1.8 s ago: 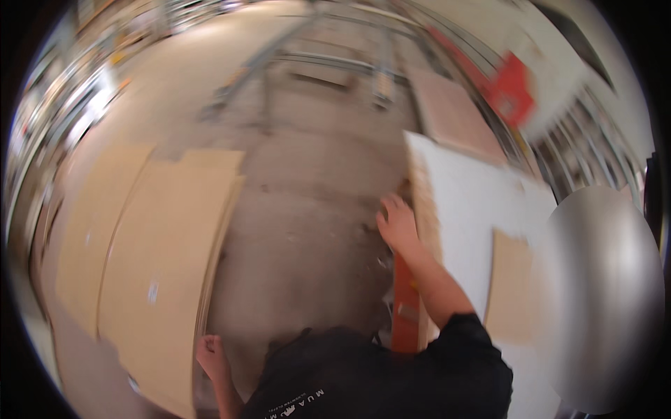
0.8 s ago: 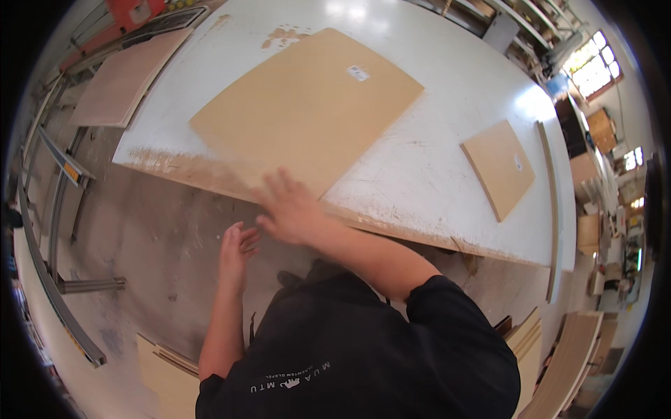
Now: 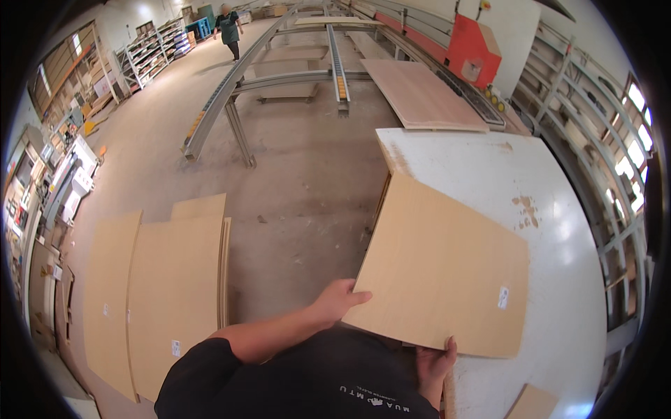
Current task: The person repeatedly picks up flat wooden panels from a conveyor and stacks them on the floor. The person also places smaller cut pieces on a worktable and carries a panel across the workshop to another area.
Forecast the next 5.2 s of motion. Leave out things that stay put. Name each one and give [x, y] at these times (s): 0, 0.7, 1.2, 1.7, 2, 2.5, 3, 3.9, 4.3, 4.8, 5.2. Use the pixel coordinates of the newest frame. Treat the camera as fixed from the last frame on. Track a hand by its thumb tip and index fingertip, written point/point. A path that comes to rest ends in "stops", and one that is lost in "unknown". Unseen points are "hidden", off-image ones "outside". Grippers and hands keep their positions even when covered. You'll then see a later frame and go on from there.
rectangular wooden panel with label: [446, 274] [459, 267] [472, 270] [468, 264] [465, 264] [442, 243] [382, 201] [299, 140] [405, 205] [470, 305] [502, 299]
left hand: [372, 296]/[375, 292] [401, 308]/[399, 313] [383, 294]/[375, 304] [404, 282]/[402, 290] [413, 292]/[413, 295] [376, 253]/[378, 258] [298, 229]/[306, 228] [233, 209]/[240, 204] [308, 211]/[318, 211] [393, 278]/[387, 283] [434, 297]/[421, 291]
right hand: [454, 339]/[446, 322] [412, 333]/[411, 340] [453, 274]/[465, 264] [450, 262]/[462, 251] [445, 258]/[455, 246] [446, 346]/[435, 328] [430, 286]/[429, 261] [356, 158]/[350, 149] [425, 252]/[432, 235] [462, 371]/[466, 359] [497, 345]/[492, 347]

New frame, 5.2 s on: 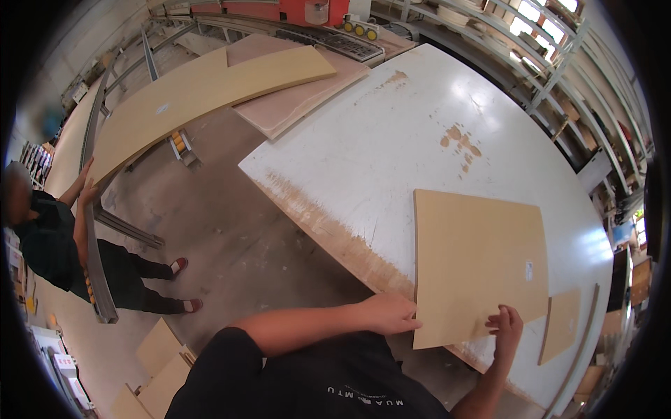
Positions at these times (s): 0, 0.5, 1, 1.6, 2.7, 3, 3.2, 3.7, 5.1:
large L-shaped wooden panel: [178, 103] [178, 103] [201, 89] [236, 96] [131, 177] [121, 149] [121, 149] [104, 194] [100, 206]
thin edge banding strip: hidden hidden [324, 41] [324, 41] [324, 41] [324, 41] [324, 41] [186, 155] [177, 167]
left hand: [416, 323]/[398, 319] [272, 164]/[270, 165] [328, 81]/[331, 74] [339, 114]/[346, 106] [253, 107]/[248, 103] [216, 186]/[206, 178] [203, 204]/[196, 195] [145, 160]/[143, 177] [161, 141]/[159, 157]
right hand: [500, 311]/[495, 310] [361, 165]/[361, 157] [344, 124]/[342, 119] [359, 116]/[358, 113] [293, 108]/[287, 101] [261, 107]/[256, 96] [233, 108]/[230, 96] [175, 147]/[180, 138] [174, 150]/[179, 153]

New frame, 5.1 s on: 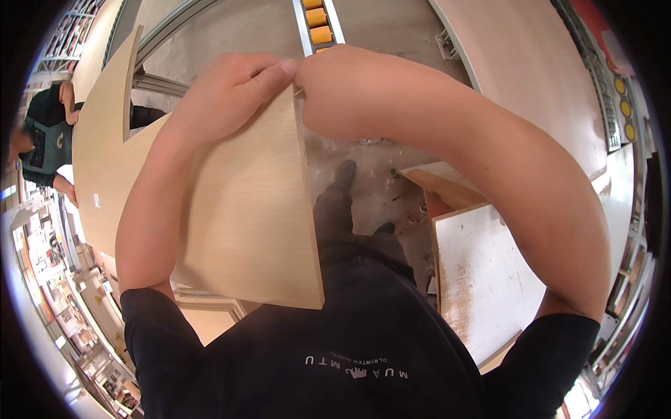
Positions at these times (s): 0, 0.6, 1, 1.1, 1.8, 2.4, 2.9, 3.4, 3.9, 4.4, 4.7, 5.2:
rectangular wooden panel with label: [518, 349] [518, 349] [518, 349] [518, 349] [492, 371] [511, 334] [480, 322] [461, 368] [426, 381] [148, 355] [120, 324] [149, 359]
large L-shaped wooden panel: [121, 178] [116, 176] [118, 175] [116, 161] [116, 102] [71, 292] [71, 292] [71, 292] [71, 292] [71, 292] hidden hidden
thin edge banding strip: [299, 92] [306, 77] hidden hidden hidden hidden hidden hidden hidden hidden hidden hidden
left hand: [288, 63]/[270, 88] [283, 77]/[251, 75] [276, 70]/[251, 68] [250, 53]/[238, 49] [163, 6]/[171, 0] [473, 311]/[482, 281] [431, 329]/[434, 309] [430, 362]/[440, 347] [378, 415]/[386, 398] [285, 410]/[285, 407] [355, 396]/[355, 389] [360, 393]/[361, 388]
right hand: [320, 105]/[328, 109] [324, 59]/[336, 54] unknown

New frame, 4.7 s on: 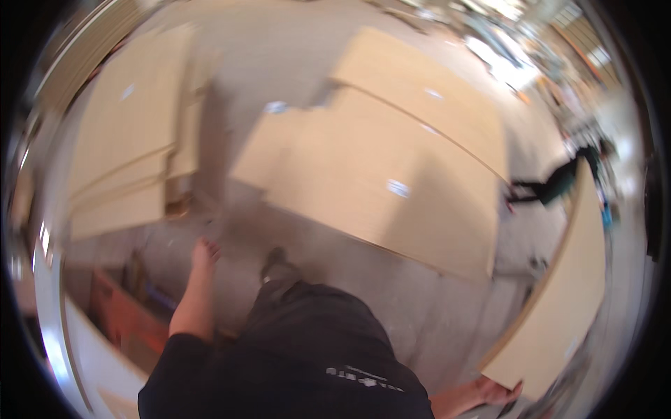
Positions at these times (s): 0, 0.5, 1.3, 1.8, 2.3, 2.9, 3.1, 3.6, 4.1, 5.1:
rectangular wooden panel with label: [564, 299] [498, 135] [382, 67] [369, 58] [340, 64] [336, 57] [336, 50] [332, 31] [365, 26] [415, 48]
cart stacked with wooden panels: [131, 126] [131, 140] hidden hidden [143, 129] [137, 132] [137, 132] [137, 132] [137, 132] hidden
left hand: [202, 234]/[210, 238] [182, 220]/[183, 220] unknown
right hand: [520, 383]/[531, 364] [537, 246]/[529, 225] [421, 124]/[424, 109] [393, 92]/[393, 84] [346, 86]/[355, 74] [334, 54]/[332, 52] [334, 39]/[335, 43] [342, 14]/[334, 10] outside/[373, 2] [427, 20]/[428, 23]

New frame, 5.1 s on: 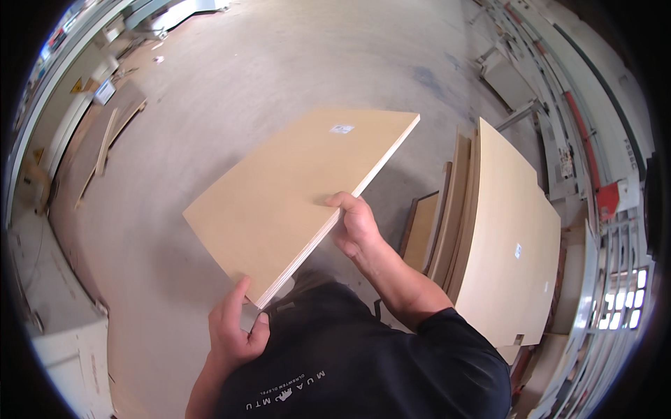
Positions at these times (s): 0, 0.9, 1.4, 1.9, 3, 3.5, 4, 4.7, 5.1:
rectangular wooden panel with label: [294, 194] [405, 56] [425, 82] [419, 56] [424, 17] [420, 6] outside outside outside
left hand: [253, 313]/[241, 277] [300, 64]/[293, 67] [312, 57]/[309, 59] [334, 36]/[331, 38] outside outside outside outside outside
right hand: [326, 194]/[317, 187] [424, 69]/[422, 69] [436, 84]/[435, 87] [433, 63]/[441, 68] [441, 24]/[438, 21] [434, 7]/[434, 9] outside outside outside

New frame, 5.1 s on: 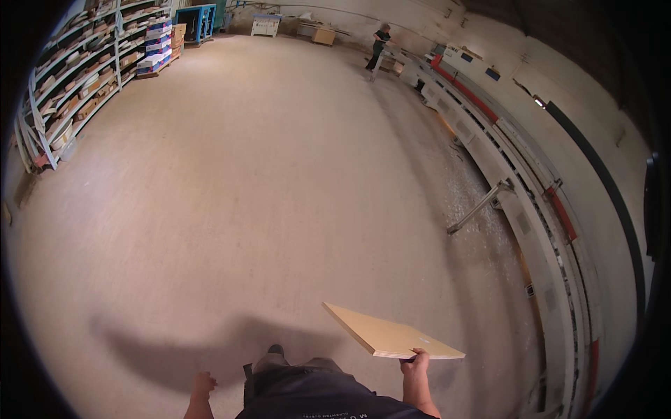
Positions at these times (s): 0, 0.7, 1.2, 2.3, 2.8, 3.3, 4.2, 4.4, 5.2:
rectangular wooden panel with label: [391, 335] [359, 229] [335, 157] [308, 60] [306, 44] [307, 42] [337, 42] [338, 42] [341, 38]
left hand: [213, 374]/[214, 376] [217, 269]/[218, 273] [219, 203]/[219, 207] [279, 68]/[284, 72] [289, 44]/[286, 46] [285, 48]/[284, 52] [329, 34]/[328, 33] [328, 34]/[328, 34] [325, 28]/[327, 33]
right hand: [415, 347]/[415, 341] [379, 233]/[378, 234] [356, 159]/[355, 162] [326, 56]/[323, 55] [327, 50]/[324, 55] [326, 43]/[324, 47] [338, 49]/[336, 48] [342, 48]/[340, 47] [349, 43]/[348, 41]

